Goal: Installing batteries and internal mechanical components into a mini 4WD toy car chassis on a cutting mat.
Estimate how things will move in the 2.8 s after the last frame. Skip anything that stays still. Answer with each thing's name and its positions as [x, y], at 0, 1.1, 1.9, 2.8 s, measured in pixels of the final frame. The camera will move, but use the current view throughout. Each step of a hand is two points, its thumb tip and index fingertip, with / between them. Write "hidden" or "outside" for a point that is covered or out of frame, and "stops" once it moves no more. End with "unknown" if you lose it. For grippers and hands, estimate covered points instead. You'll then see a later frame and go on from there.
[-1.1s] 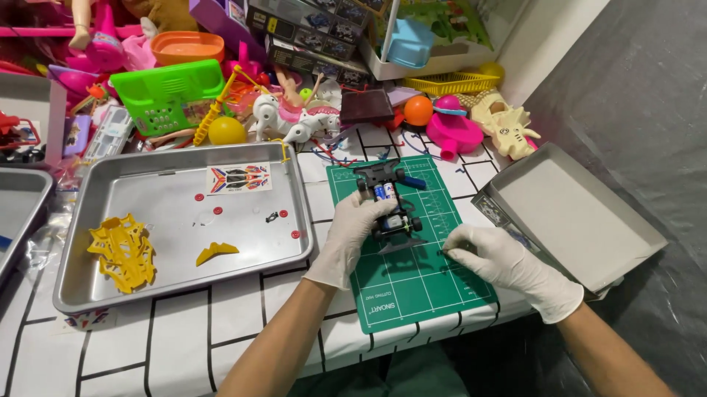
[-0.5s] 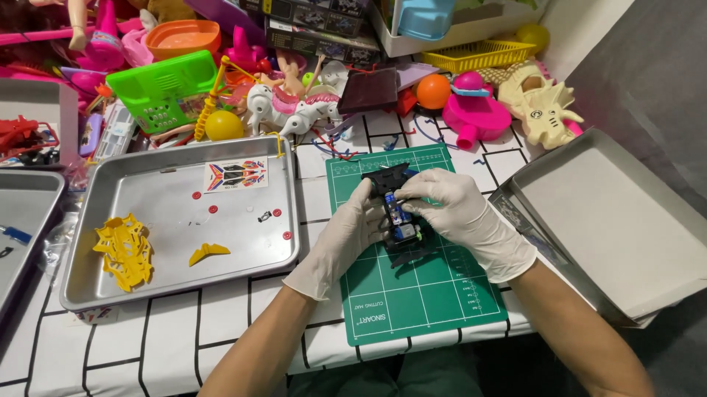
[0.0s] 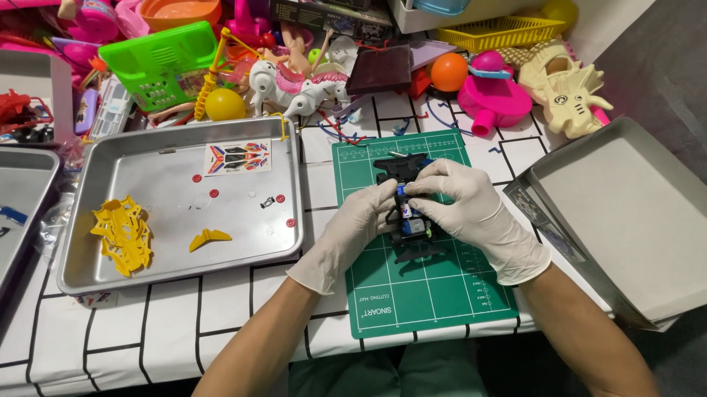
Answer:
black mini 4WD chassis with batteries: [410, 207] [404, 207] [397, 209] [382, 196]
left hand: [395, 184]/[403, 189] [416, 205]/[409, 193] [421, 199]/[408, 197] [396, 185]/[387, 186]
right hand: [411, 199]/[410, 192] [412, 203]/[429, 151] [414, 202]/[413, 160] [433, 169]/[436, 137]

